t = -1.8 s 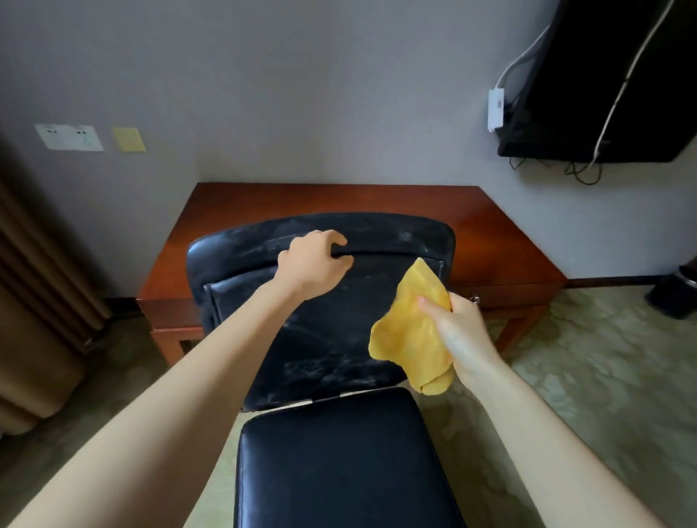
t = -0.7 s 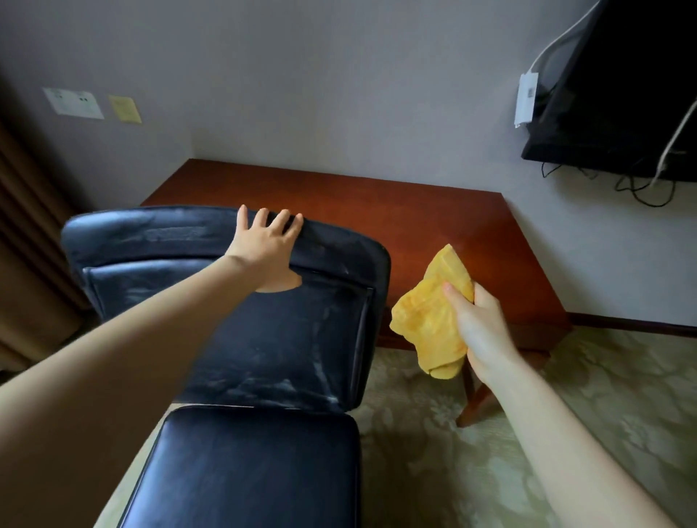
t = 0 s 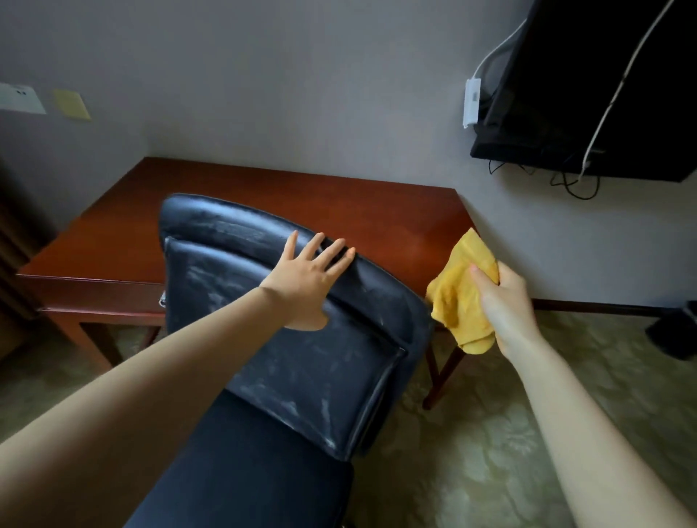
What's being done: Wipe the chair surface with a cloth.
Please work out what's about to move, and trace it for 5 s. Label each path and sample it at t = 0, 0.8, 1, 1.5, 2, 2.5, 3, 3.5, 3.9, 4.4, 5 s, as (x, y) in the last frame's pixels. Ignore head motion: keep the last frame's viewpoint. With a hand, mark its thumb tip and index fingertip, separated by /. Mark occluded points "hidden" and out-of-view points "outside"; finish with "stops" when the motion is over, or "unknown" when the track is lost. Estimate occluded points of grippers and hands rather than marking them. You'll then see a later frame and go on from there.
yellow cleaning cloth: (462, 292) (451, 357) (462, 424) outside outside (394, 297) (426, 465) outside (410, 426) (356, 279) (426, 411)
black leather swivel chair: (283, 365) (300, 426) (307, 445) (317, 514) outside (338, 495) stops
left hand: (328, 307)/(354, 242) (371, 398)/(427, 335) (383, 449)/(445, 381) (364, 447)/(374, 383) (368, 462)/(384, 410) (359, 443)/(377, 388) (360, 442)/(381, 391) (380, 486)/(393, 419) (354, 456)/(391, 404) (330, 448)/(380, 391) (306, 493)/(361, 428)
right hand: (472, 260)/(467, 255) (453, 362)/(450, 357) (466, 429)/(460, 411) outside outside (383, 320)/(396, 315) outside/(393, 523) outside (397, 485)/(400, 478) (364, 280)/(368, 283) (419, 469)/(410, 452)

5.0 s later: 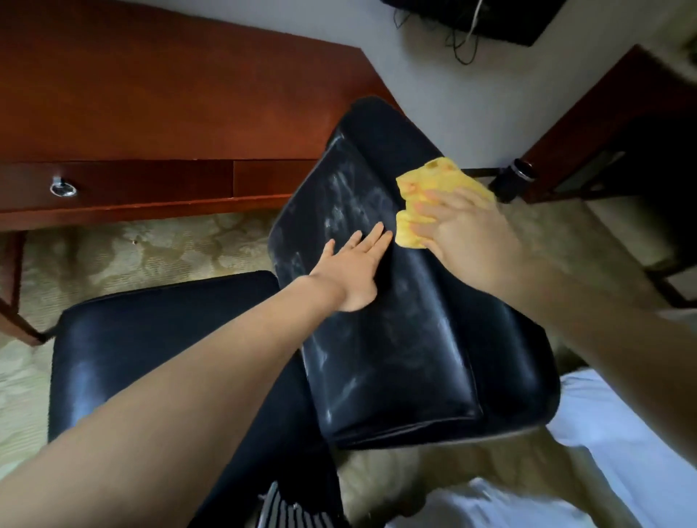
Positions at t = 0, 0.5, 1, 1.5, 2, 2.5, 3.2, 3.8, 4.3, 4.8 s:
yellow cleaning cloth: (436, 198) (464, 303) (373, 145) (372, 213) (441, 231) (338, 95) (334, 233) (412, 206) (321, 171) (383, 328)
left hand: (358, 279)/(387, 225) (355, 285)/(374, 227) (320, 258)/(312, 212) (308, 247)/(309, 206) (345, 251)/(341, 206) (324, 240)/(325, 191) (271, 261)/(265, 223) (313, 266)/(317, 216) (266, 281)/(264, 233) (344, 288)/(339, 227)
right hand: (434, 241)/(425, 232) (449, 352)/(429, 340) (336, 172)/(330, 171) (341, 250)/(333, 250) (425, 264)/(403, 260) (319, 125)/(321, 133) (316, 268)/(295, 257) (410, 244)/(386, 248) (302, 214)/(280, 194) (367, 358)/(365, 349)

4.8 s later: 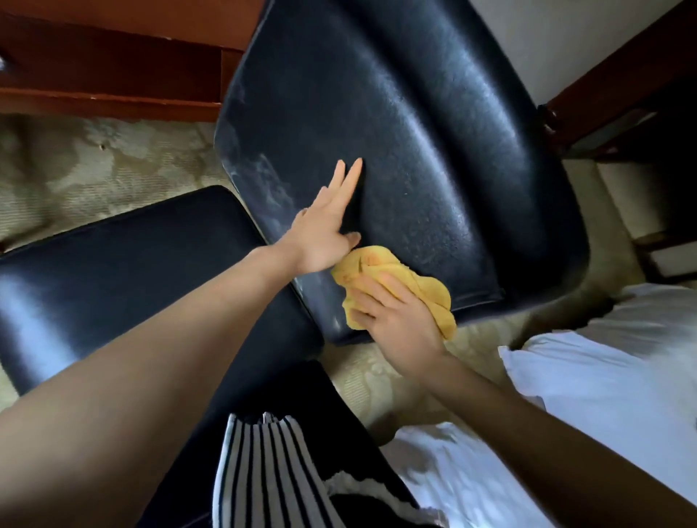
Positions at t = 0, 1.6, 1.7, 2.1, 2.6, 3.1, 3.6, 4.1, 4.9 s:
yellow cleaning cloth: (392, 285) hidden hidden (412, 121) (251, 70) (290, 168) (262, 42) (216, 116) (310, 122)
left hand: (355, 236)/(359, 159) (320, 236)/(350, 171) (320, 235)/(348, 169) (336, 227)/(340, 164) (271, 214)/(270, 172) (237, 214)/(236, 177) (259, 206)/(257, 145) (215, 220)/(234, 189) (242, 146)/(235, 136)

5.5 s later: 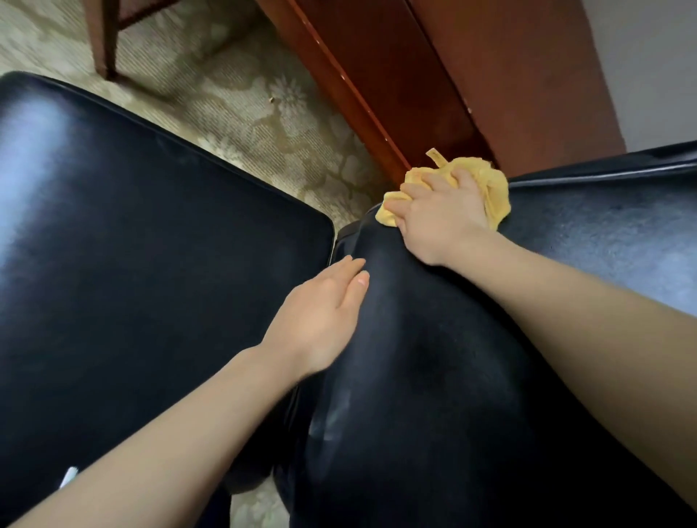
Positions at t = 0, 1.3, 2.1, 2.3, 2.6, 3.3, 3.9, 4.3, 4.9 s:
yellow cleaning cloth: (452, 194) (451, 225) (365, 274) (376, 287) (419, 273) outside (478, 409) (364, 343) (271, 500)
left hand: (364, 270)/(367, 249) (365, 302)/(373, 266) (303, 290)/(319, 265) (310, 299)/(330, 276) (304, 324)/(334, 299) (336, 490)/(360, 446) (297, 408)/(320, 430) (254, 407)/(286, 389) (273, 490)/(305, 450)
right hand: (398, 216)/(386, 203) (403, 261)/(394, 244) (347, 310)/(348, 296) (356, 319)/(356, 318) (388, 311)/(368, 289) outside (400, 408)/(416, 371) (313, 392)/(335, 358) outside/(217, 527)

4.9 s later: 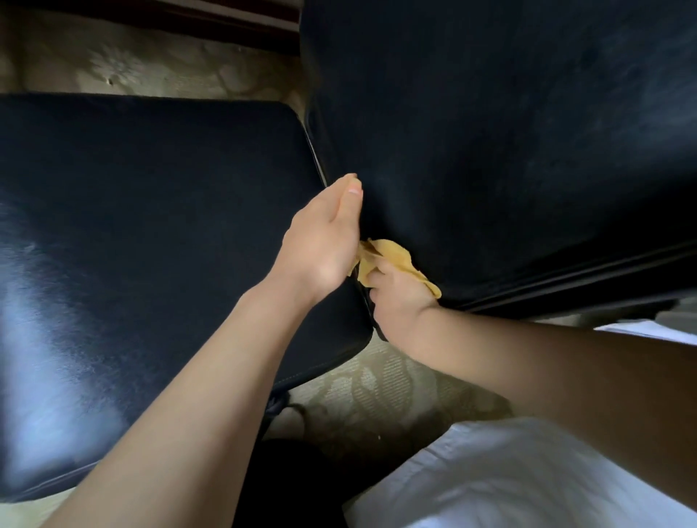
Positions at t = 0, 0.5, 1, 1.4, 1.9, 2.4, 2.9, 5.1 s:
yellow cleaning cloth: (390, 265) (608, 222) outside outside hidden hidden hidden hidden
black leather swivel chair: (359, 212) (359, 212) (359, 212) (348, 166) (351, 212) (343, 262) (286, 300) (165, 296)
left hand: (352, 177)/(358, 162) (570, 82)/(523, 65) outside unknown
right hand: (409, 329)/(374, 313) (567, 286)/(527, 279) outside outside unknown

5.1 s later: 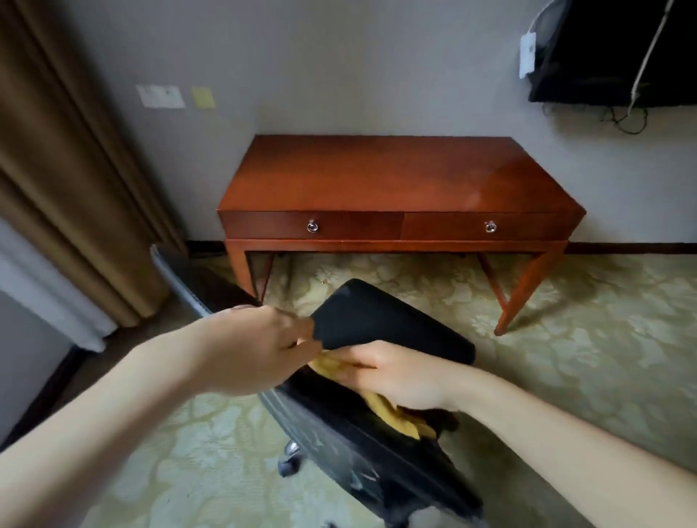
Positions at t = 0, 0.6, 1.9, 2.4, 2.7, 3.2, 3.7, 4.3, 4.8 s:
yellow cleaning cloth: (376, 400) (390, 464) (377, 489) (389, 478) (447, 498) (620, 455) (609, 409) (390, 422) (583, 404)
black leather swivel chair: (343, 392) (350, 496) (347, 519) outside outside outside (418, 502) (425, 487) (412, 485)
left hand: (328, 330)/(309, 346) (338, 353)/(336, 320) (339, 355)/(353, 322) (396, 380)/(378, 352) (395, 399)/(403, 331) (449, 464)/(451, 390) (329, 397)/(343, 353) (292, 384)/(271, 394) (294, 410)/(266, 381)
right hand: (319, 365)/(298, 361) (317, 406)/(298, 410) (352, 463)/(316, 446) (351, 500)/(361, 458) (402, 507)/(418, 492) (583, 457)/(593, 427) (562, 401)/(610, 379) (349, 432)/(319, 424) (534, 400)/(553, 365)

